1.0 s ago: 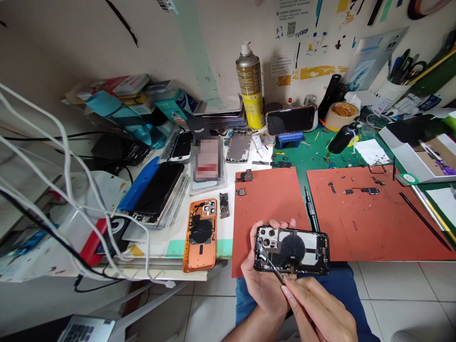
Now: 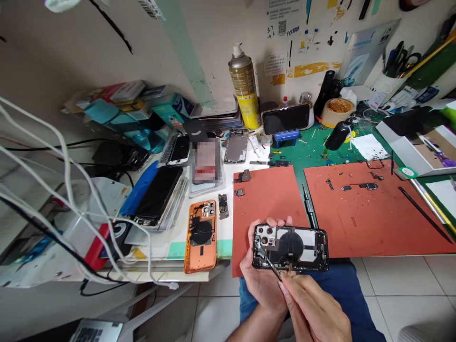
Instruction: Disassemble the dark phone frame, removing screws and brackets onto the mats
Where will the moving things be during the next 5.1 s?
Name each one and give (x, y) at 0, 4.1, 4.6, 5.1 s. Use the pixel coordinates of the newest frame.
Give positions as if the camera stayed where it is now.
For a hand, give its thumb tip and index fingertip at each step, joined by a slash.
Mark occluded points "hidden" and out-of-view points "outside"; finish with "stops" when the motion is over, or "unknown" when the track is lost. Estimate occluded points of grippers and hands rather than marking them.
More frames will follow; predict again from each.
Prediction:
dark phone frame: (290, 248) hidden hidden (260, 242)
right hand: (291, 293)/(279, 279) outside outside outside

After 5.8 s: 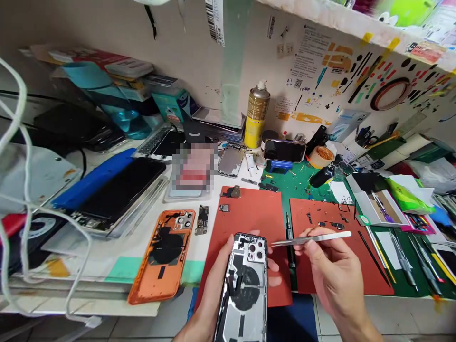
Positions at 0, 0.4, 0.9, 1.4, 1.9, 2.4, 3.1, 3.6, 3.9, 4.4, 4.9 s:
dark phone frame: (244, 288) (240, 285) (248, 276) (249, 292) (254, 292) (255, 293) (255, 293) (253, 293) (251, 292) (248, 286) (244, 276)
silver tweezers: (312, 238) (335, 256) (326, 262) stops
black squeeze bottle: (321, 177) (321, 177) (321, 177) (329, 183) (297, 249) (295, 247) (294, 246) (290, 244) (285, 242) (294, 236) (316, 160)
left hand: (240, 234)/(258, 230) (237, 235)/(255, 229) (243, 237)/(264, 227) (236, 240)/(255, 230) (242, 242)/(262, 237) (242, 242)/(267, 239) (242, 243)/(262, 237) (240, 240)/(264, 238) (239, 239)/(267, 241) (236, 237)/(259, 232) (241, 237)/(260, 226)
right hand: (307, 242)/(308, 236) (325, 256)/(324, 258) (325, 228)/(328, 239) (317, 186)/(326, 170) (300, 258)/(289, 241) (302, 256)/(288, 241) (302, 254)/(288, 239) (298, 251)/(285, 235) (295, 249)/(281, 234) (298, 243)/(289, 226) (316, 155)/(321, 153)

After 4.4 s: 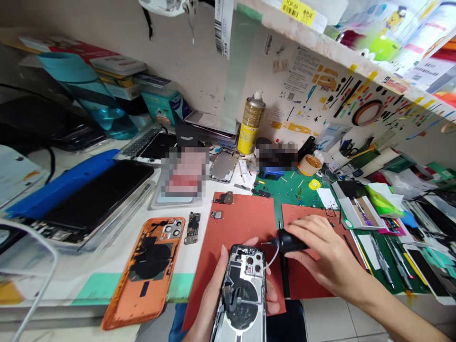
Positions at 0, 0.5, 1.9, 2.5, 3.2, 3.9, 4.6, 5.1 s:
dark phone frame: (242, 296) (238, 286) (248, 316) (250, 313) (257, 314) stops
silver tweezers: (317, 266) (317, 266) (325, 274) (324, 280) (322, 276) stops
black squeeze bottle: (292, 241) (307, 167) (307, 173) stops
left hand: (231, 244)/(253, 239) (236, 244)/(254, 232) (244, 259)/(267, 255) (247, 257)/(271, 258) (254, 266)/(270, 258) (254, 267)/(270, 260) (259, 268)/(271, 262) (258, 269)/(270, 261)
right hand: (293, 248)/(285, 232) (307, 163)/(312, 161) (303, 272)/(304, 263) (298, 274)/(304, 270) (300, 272)/(303, 272) (298, 269)/(300, 272) (298, 272)/(299, 275) (299, 272)/(301, 277)

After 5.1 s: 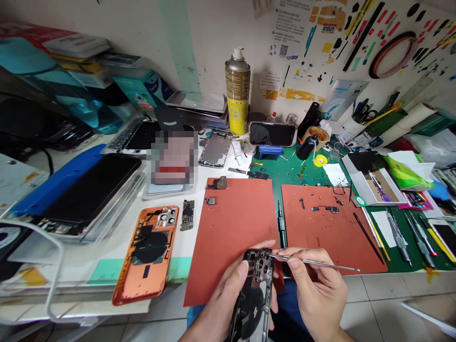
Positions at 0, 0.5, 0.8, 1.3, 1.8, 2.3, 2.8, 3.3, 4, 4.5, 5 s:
dark phone frame: (252, 298) (252, 299) (251, 298) (247, 296) (250, 297) (241, 294) (242, 296) (241, 296) (238, 294) stops
silver tweezers: (316, 263) (315, 263) (312, 256) (314, 259) (311, 255) (309, 256) (305, 259) (302, 247) (301, 250) (300, 244) (298, 243)
left hand: (246, 256)/(267, 244) (248, 254)/(269, 244) (244, 253)/(269, 242) (240, 247)/(262, 237) (241, 249)/(267, 240) (233, 235)/(269, 236) (235, 234)/(267, 236) (233, 235)/(272, 245) (236, 235)/(271, 240) (236, 234)/(263, 226) (232, 236)/(265, 228)
right hand: (292, 257)/(292, 263) (291, 259)/(293, 263) (293, 253)/(292, 258) (292, 255)/(293, 259) (289, 251)/(290, 256) (284, 252)/(285, 249) (278, 250)/(279, 249) (276, 244)/(277, 244) (275, 244)/(276, 245) (278, 239)/(279, 241) (277, 239)/(278, 240)

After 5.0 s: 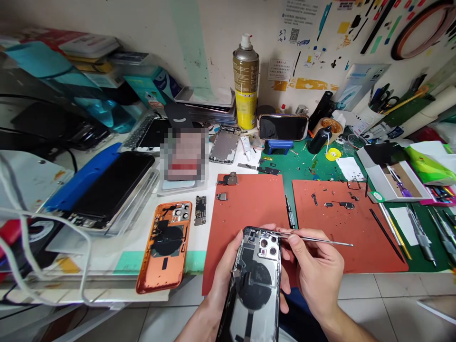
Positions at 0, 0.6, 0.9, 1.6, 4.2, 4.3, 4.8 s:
dark phone frame: (253, 286) (255, 285) (257, 284) (258, 284) (255, 284) (261, 285) (263, 289)
silver tweezers: (313, 239) (319, 250) (319, 251) (319, 250) (273, 269) (277, 267) (277, 268)
right hand: (291, 235)/(292, 236) (291, 242)/(295, 241) (292, 243)/(295, 242) (290, 242)/(293, 241) (296, 299)/(274, 291) (298, 292)/(276, 285) (299, 292)/(275, 289)

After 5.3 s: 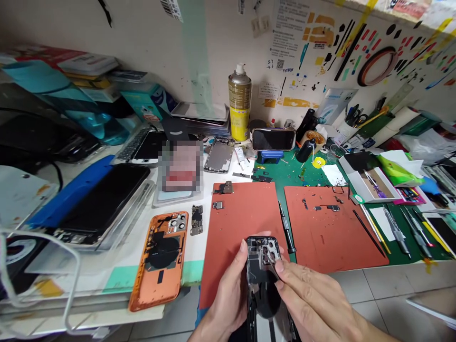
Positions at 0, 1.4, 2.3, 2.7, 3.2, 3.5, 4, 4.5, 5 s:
dark phone frame: (268, 290) (263, 286) (280, 334) (290, 325) (296, 308) (298, 305) (296, 297) (297, 294) (299, 290)
silver tweezers: (273, 266) hidden (404, 257) (419, 285) (386, 295) (387, 295) (381, 291) (389, 303) (418, 310)
left hand: (247, 239)/(263, 229) (241, 247)/(262, 234) (254, 254)/(311, 274) outside/(300, 298) (305, 326)/(298, 302) (306, 322)/(299, 297) (305, 316)/(298, 291) (306, 314)/(298, 289) (303, 308)/(304, 274)

